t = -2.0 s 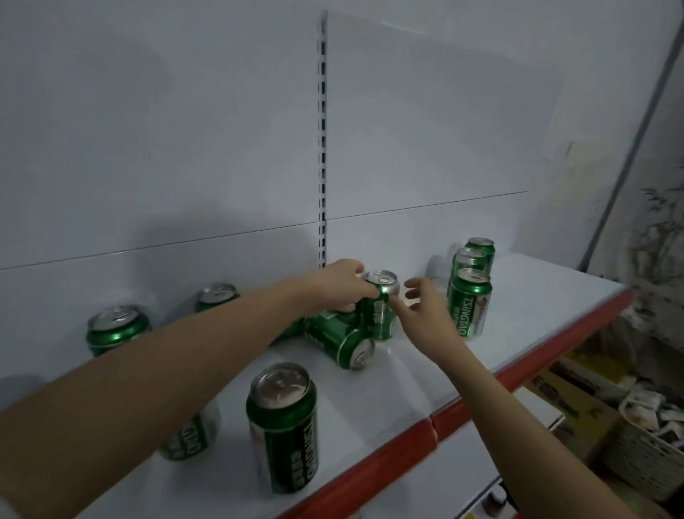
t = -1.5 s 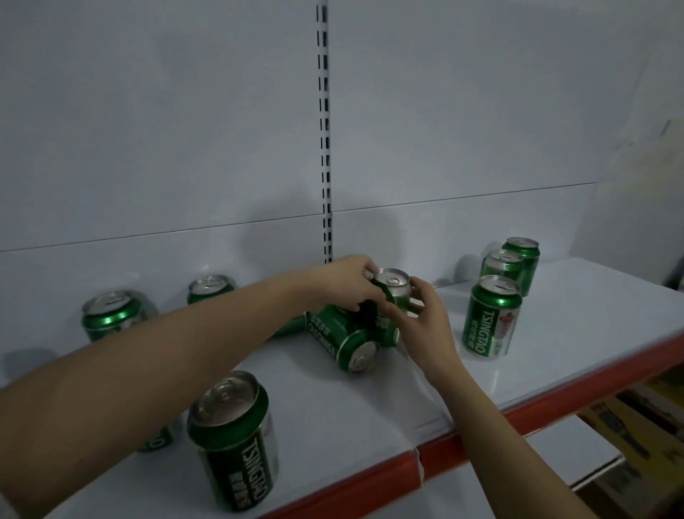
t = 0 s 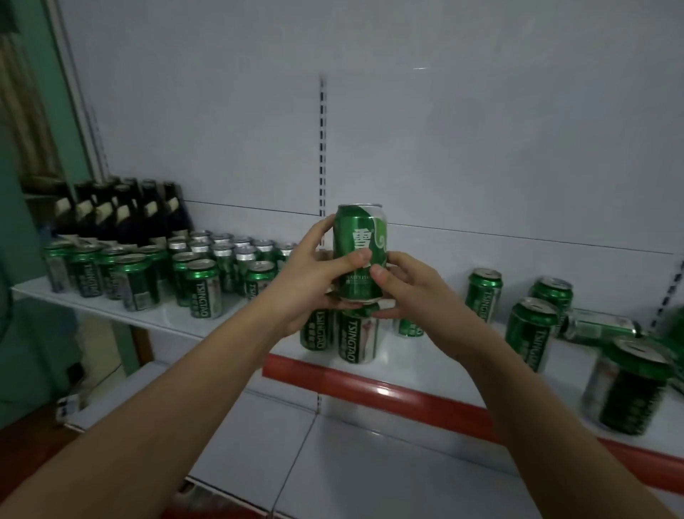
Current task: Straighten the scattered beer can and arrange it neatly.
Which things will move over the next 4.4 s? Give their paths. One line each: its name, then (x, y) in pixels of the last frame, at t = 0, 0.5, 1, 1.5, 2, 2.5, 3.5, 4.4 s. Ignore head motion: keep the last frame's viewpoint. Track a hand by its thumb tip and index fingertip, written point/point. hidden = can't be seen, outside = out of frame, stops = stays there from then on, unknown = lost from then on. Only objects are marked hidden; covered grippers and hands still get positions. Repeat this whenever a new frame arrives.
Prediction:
green Snow beer can: (360, 253) (287, 237) (273, 218) (283, 246) (281, 261) (274, 268) stops
green Tsingtao beer can: hidden (264, 291) (264, 291) (264, 291) (264, 291) (264, 291) (265, 282) (235, 291)
green Tsingtao beer can: hidden hidden (303, 277) (303, 277) (303, 277) (303, 277) (299, 277) (245, 281)
left hand: (370, 257)/(353, 218) (278, 243)/(272, 222) (264, 219)/(257, 208) (253, 249)/(267, 249) (253, 263)/(267, 267) (245, 268)/(255, 262) (280, 285)/(264, 253) (234, 276)/(252, 260)
right hand: (373, 267)/(364, 260) (273, 199)/(286, 200) (255, 192)/(274, 195) (263, 226)/(284, 229) (264, 249)/(280, 250) (263, 260)/(279, 254) (290, 267)/(304, 252) (237, 285)/(264, 257)

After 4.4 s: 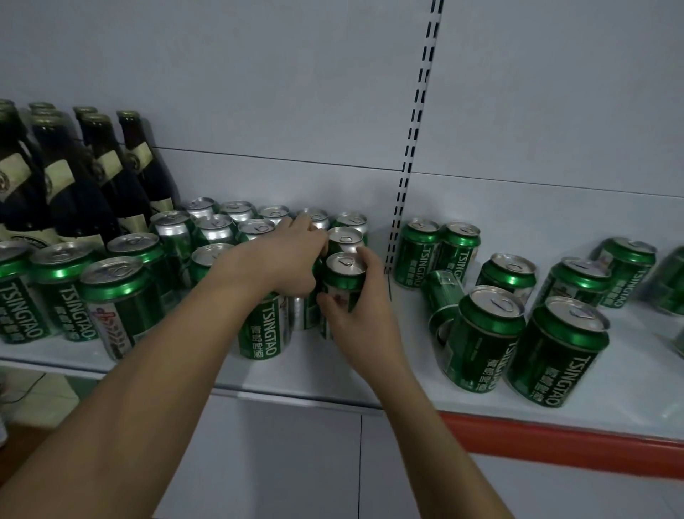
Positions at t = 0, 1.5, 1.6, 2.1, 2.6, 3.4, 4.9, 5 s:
green Snow beer can: hidden outside outside outside outside outside (663, 234) (617, 226)
green Tsingtao beer can: (303, 302) (334, 299) stops
green Tsingtao beer can: (342, 292) (295, 285) stops
left hand: (304, 281)/(322, 249) outside outside outside outside outside outside/(640, 164) (650, 206)/(578, 176)
right hand: (322, 298)/(354, 246) outside outside outside outside outside outside/(655, 159) (650, 160)/(607, 159)

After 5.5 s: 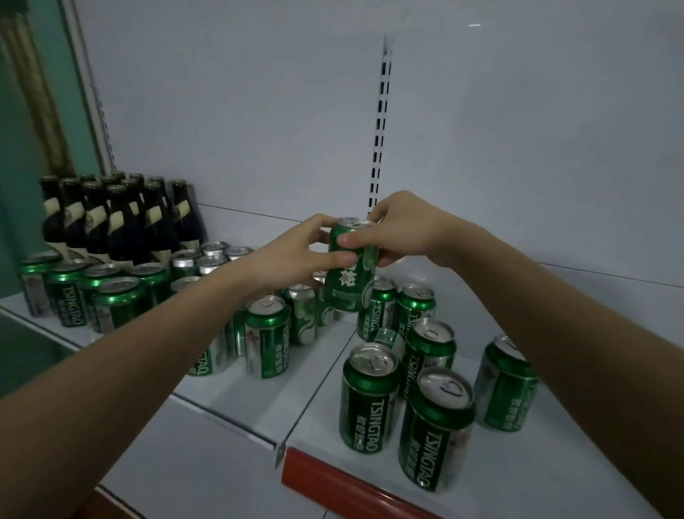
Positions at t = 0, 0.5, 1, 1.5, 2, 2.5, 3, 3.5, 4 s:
green Snow beer can: (351, 265) (341, 278) (341, 299) stops
left hand: (359, 257)/(350, 230) (344, 278)/(351, 252) (342, 301)/(353, 275) (339, 274)/(350, 254) (361, 234)/(356, 242) (565, 319)/(535, 321) unknown
right hand: (339, 239)/(363, 245) (334, 262)/(359, 261) (340, 292)/(355, 282) (336, 273)/(361, 259) (389, 245)/(396, 269) (609, 339)/(642, 387) unknown

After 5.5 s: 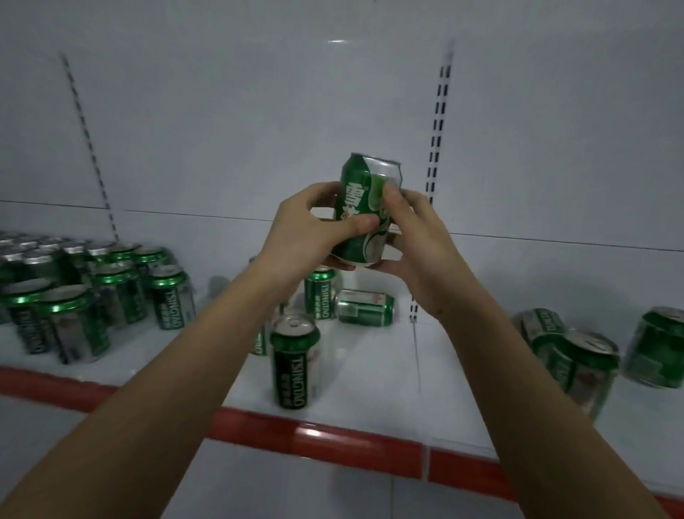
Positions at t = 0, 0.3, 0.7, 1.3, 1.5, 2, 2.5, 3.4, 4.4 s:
green Snow beer can: (366, 210) (113, 203) outside outside (7, 238) (24, 263) outside outside outside
green Tsingtao beer can: (99, 292) (99, 292) (99, 292) (99, 292) (99, 292) (99, 292) (99, 292) (95, 288) (129, 285)
left hand: (376, 219)/(353, 186) (171, 224)/(151, 177) (37, 236)/(13, 198) (38, 234)/(17, 214) (60, 257)/(41, 236) (67, 289)/(64, 267) (56, 289)/(48, 265) (63, 290)/(83, 282) (96, 293)/(117, 281)
right hand: (384, 189)/(379, 192) (133, 178)/(173, 174) (4, 190)/(29, 195) outside/(36, 196) (38, 234)/(83, 223) (57, 267)/(85, 249) (45, 275)/(69, 263) (95, 291)/(89, 288) (109, 302)/(127, 284)

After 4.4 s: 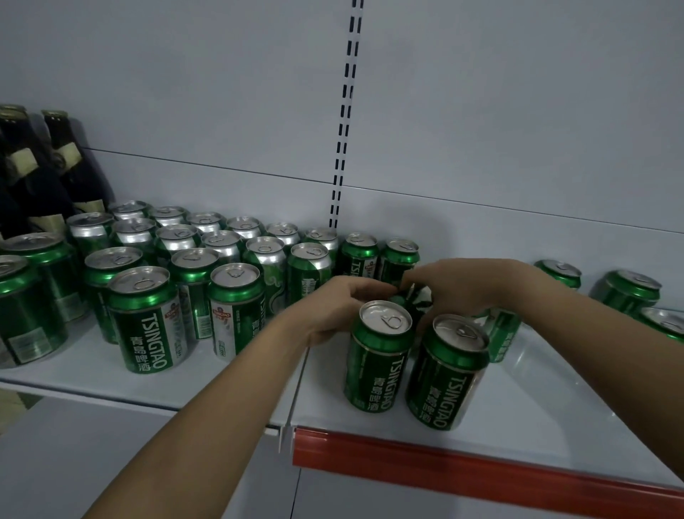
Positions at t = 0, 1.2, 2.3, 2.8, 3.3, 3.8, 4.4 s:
green Tsingtao beer can: (411, 300) (425, 294) (425, 294) (425, 294) (425, 294) (423, 291) (387, 276)
green Tsingtao beer can: (358, 257) (357, 271) (356, 269) (355, 269) (347, 251) stops
green Tsingtao beer can: (398, 262) (398, 262) (390, 275) (394, 273) (387, 277) stops
left hand: (385, 313)/(395, 293) (365, 266)/(373, 236) (360, 263)/(373, 234) (371, 263)/(362, 239) (381, 248)/(377, 222) (424, 281)/(420, 246) (392, 279)/(391, 239)
right hand: (414, 327)/(400, 296) (407, 240)/(436, 252) (378, 246)/(411, 240) (391, 250)/(426, 253) (393, 234)/(427, 243) (411, 255)/(442, 264) (397, 262)/(399, 248)

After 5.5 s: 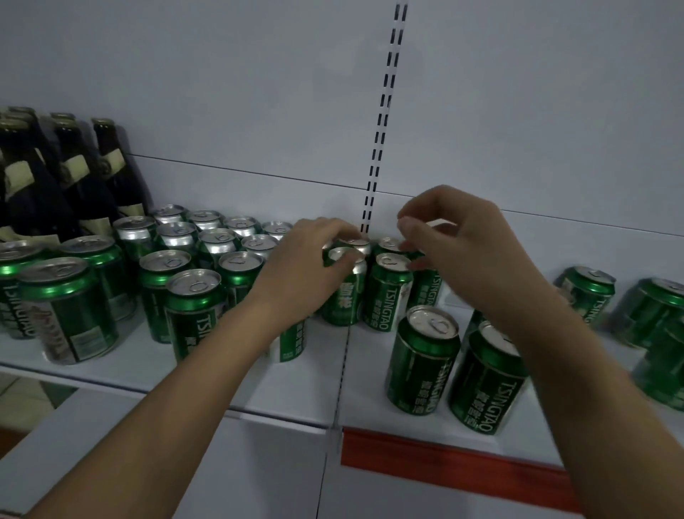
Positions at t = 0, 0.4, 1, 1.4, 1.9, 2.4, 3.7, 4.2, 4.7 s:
green Tsingtao beer can: (286, 332) (275, 316) (286, 321) (275, 320) (278, 324) (383, 228) (442, 287) (442, 292) hidden
left hand: (356, 249)/(359, 234) (280, 317)/(280, 271) (313, 353)/(272, 274) (285, 350)/(274, 297) (283, 333)/(293, 296) (386, 236)/(374, 168) (442, 306)/(433, 264) (472, 251)/(465, 225) (630, 255)/(615, 262)
right hand: (402, 218)/(398, 218) (305, 296)/(310, 276) (304, 310)/(316, 297) (311, 311)/(308, 290) (320, 309)/(323, 296) (386, 179)/(400, 183) (437, 294)/(440, 279) (494, 225)/(500, 245) (681, 248)/(677, 288)

